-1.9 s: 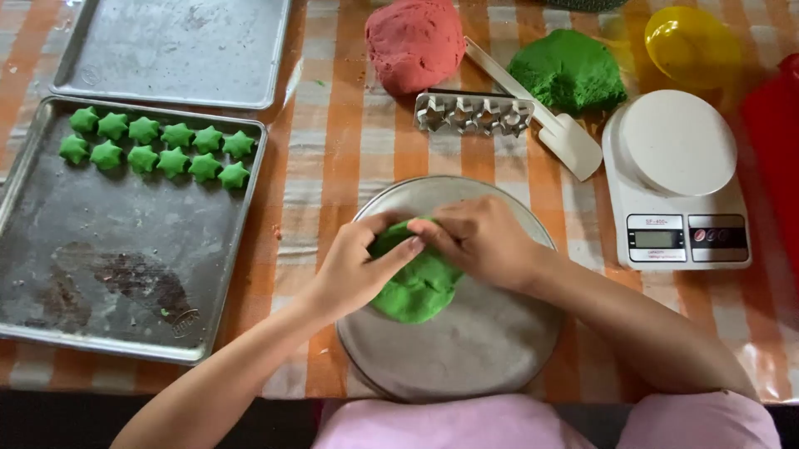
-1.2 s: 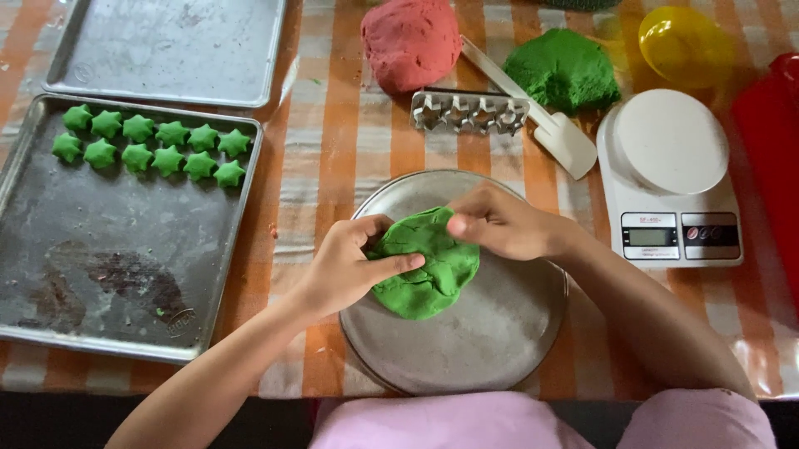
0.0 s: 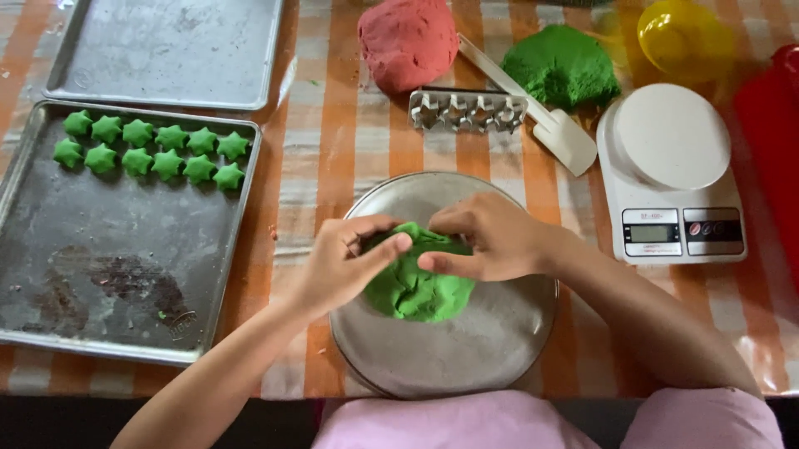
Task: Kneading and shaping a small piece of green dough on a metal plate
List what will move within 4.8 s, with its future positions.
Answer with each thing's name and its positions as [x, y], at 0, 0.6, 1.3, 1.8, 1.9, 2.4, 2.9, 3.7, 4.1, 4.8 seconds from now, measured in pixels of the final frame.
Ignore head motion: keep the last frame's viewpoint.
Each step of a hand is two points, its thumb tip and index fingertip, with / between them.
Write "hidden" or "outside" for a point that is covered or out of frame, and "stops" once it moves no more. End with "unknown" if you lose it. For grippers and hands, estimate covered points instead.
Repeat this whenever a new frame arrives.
small piece of green dough: [419, 273] [423, 284] [421, 287] [421, 285] [417, 284] [424, 275] [422, 225] [421, 277] [420, 282] [418, 238]
left hand: [413, 246]/[413, 240] [416, 257]/[412, 248] [415, 248]/[413, 240] [394, 234]/[404, 227] [392, 232]/[397, 220] [429, 277]/[414, 274] [425, 262]/[410, 245] [412, 270]/[376, 294] [405, 250]/[364, 291] [363, 200]/[384, 254]
right hand: [421, 259]/[456, 256] [422, 252]/[457, 256] [423, 257]/[412, 239] [413, 237]/[409, 236] [405, 280]/[409, 256] [412, 286]/[422, 273] [416, 228]/[420, 208] [421, 284]/[419, 262] [416, 262]/[421, 249] [428, 195]/[438, 223]

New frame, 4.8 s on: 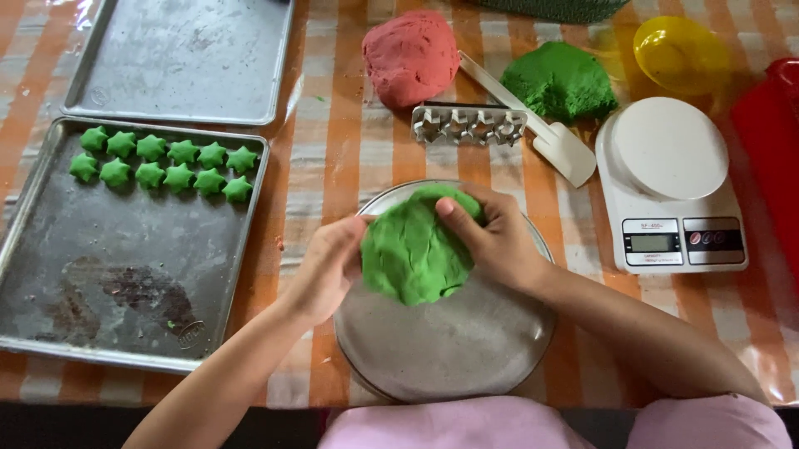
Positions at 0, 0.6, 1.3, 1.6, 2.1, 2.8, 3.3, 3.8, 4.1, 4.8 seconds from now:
small piece of green dough: [419, 246] [423, 268] [423, 270] [444, 243] [440, 284] [437, 284] [445, 290] [443, 292] [444, 293] [485, 242]
left hand: [365, 209]/[386, 261] [407, 240]/[404, 242] [382, 226]/[380, 260] [357, 242]/[368, 198] [386, 286]/[392, 262] [404, 279]/[403, 249] [382, 266]/[379, 218] [391, 286]/[388, 239] [393, 282]/[389, 238] [471, 267]/[469, 232]
right hand: [430, 203]/[439, 231] [411, 255]/[409, 240] [432, 216]/[448, 246] [459, 264]/[453, 244] [417, 263]/[407, 204] [371, 306]/[342, 230] [395, 233]/[387, 165] [380, 279]/[368, 197] [384, 279]/[370, 194] [474, 142]/[457, 144]

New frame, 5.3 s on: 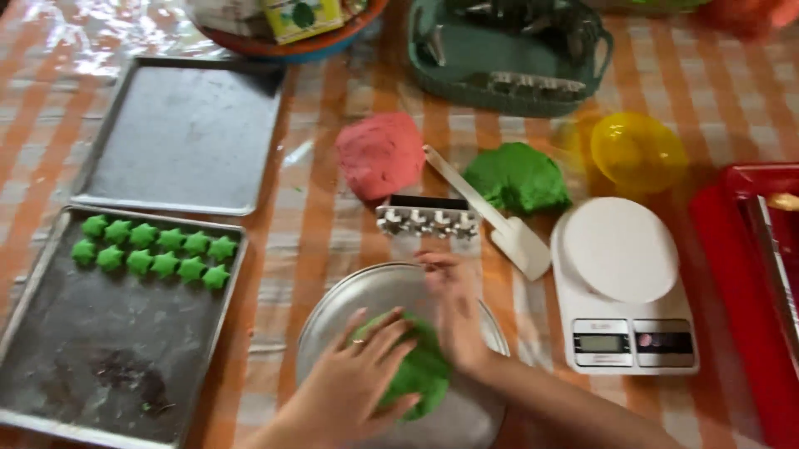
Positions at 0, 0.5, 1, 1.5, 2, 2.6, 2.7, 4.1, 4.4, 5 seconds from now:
small piece of green dough: [402, 365] [403, 368] [400, 389] [390, 382] [393, 371] [394, 371] [397, 369] [394, 375] [391, 377] [385, 384]
left hand: [419, 397]/[412, 343] [454, 429]/[443, 317] [355, 353]/[350, 306] [320, 366]/[332, 343] [301, 373]/[309, 357] [304, 370]/[316, 353] [309, 366]/[317, 349] [313, 367]/[319, 355] [305, 364]/[322, 350] [315, 374]/[323, 357]
right hand: [437, 277]/[427, 263] [451, 276]/[431, 262] [372, 351]/[371, 305] [332, 373]/[327, 304] [329, 325]/[315, 294] [292, 358]/[297, 296] [295, 355]/[302, 292] [397, 283]/[378, 277] [343, 333]/[348, 302] [380, 358]/[360, 342]

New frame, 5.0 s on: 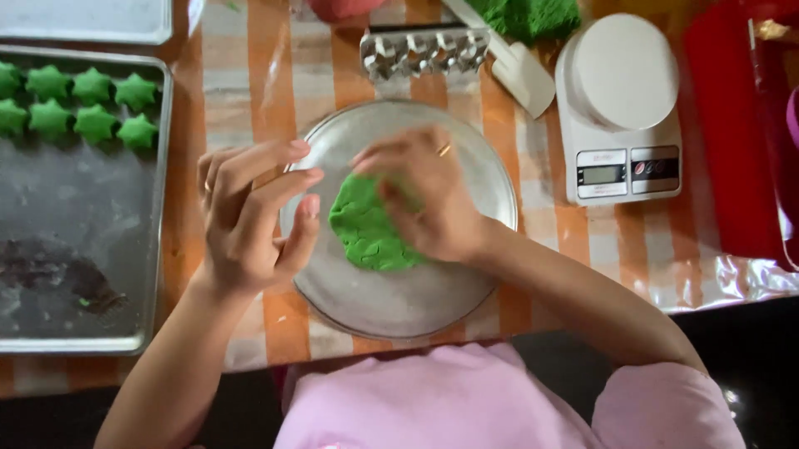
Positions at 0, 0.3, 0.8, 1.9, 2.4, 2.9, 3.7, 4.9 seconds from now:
small piece of green dough: [390, 217] [394, 211] [394, 218] [388, 208] [386, 209] [390, 212] [399, 197] [368, 212]
left hand: [308, 199]/[315, 178] [313, 202]/[318, 178] [310, 196]/[311, 174] [309, 195]/[314, 168] [315, 197]/[325, 190] [317, 202]/[328, 201] [307, 192]/[326, 194] [385, 289]/[388, 275]
right hand: [379, 189]/[354, 170] [327, 281]/[292, 204] [346, 192]/[331, 131] [389, 146]/[389, 116] [369, 180]/[385, 144] [371, 175]/[392, 156] [394, 272]/[450, 239] [392, 253]/[402, 239]

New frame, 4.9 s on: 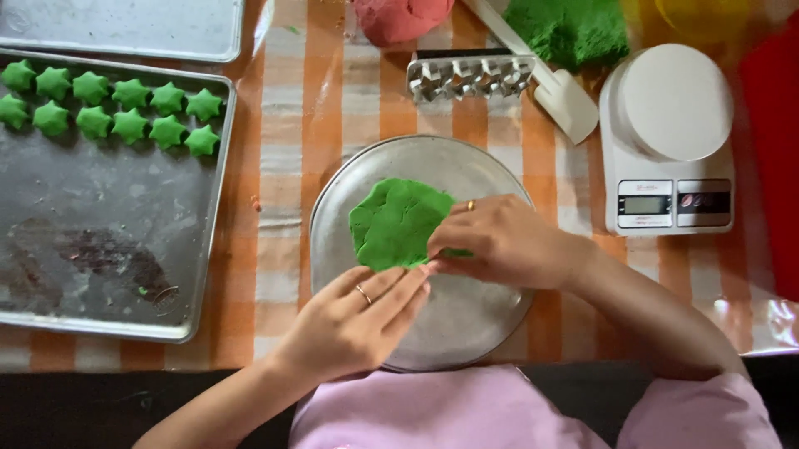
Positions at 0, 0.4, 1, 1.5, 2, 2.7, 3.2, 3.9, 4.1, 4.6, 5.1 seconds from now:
left hand: [419, 302]/[422, 289] [404, 270]/[406, 275] [401, 278]/[414, 267] [393, 285]/[405, 272] [421, 295]/[424, 283] [414, 268]/[414, 249] [409, 261]/[414, 247] [402, 258]/[423, 246] [400, 255]/[417, 239] [405, 252]/[408, 236] [398, 247]/[398, 232]
right hand: [426, 268]/[437, 254] [438, 273]/[435, 265] [452, 268]/[425, 251] [463, 260]/[451, 256] [438, 269]/[426, 258] [432, 274]/[427, 243] [436, 263]/[429, 244] [442, 245]/[426, 233] [428, 263]/[419, 227] [423, 249]/[424, 227] [414, 273]/[417, 228]

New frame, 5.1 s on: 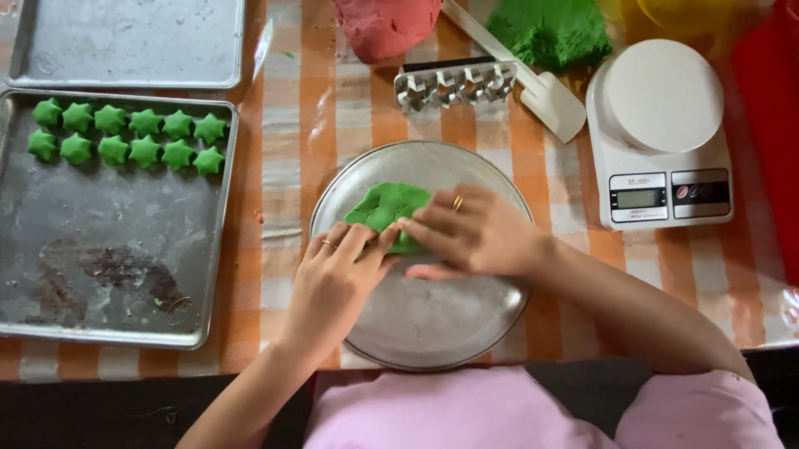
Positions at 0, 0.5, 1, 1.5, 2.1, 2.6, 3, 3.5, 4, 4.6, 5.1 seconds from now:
small piece of green dough: [398, 222] [400, 231] [394, 227] [398, 224] [389, 216] [392, 214] [390, 204] [391, 199] [400, 226] stops
left hand: [392, 252]/[390, 238] [393, 262]/[396, 242] [388, 253]/[386, 233] [388, 249]/[391, 233] [390, 235]/[376, 200] [383, 229]/[372, 199] [381, 219]/[361, 197] [382, 221]/[366, 178] [381, 233]/[380, 216] [384, 232]/[380, 200] [390, 233]/[387, 208]
right hand: [404, 275]/[407, 232] [404, 262]/[399, 233] [399, 259]/[398, 248] [406, 244]/[411, 226] [403, 225]/[399, 205] [401, 230]/[404, 201] [401, 212]/[402, 184] [405, 216]/[399, 169] [415, 195]/[432, 200] [400, 238]/[390, 204] [394, 238]/[394, 212]

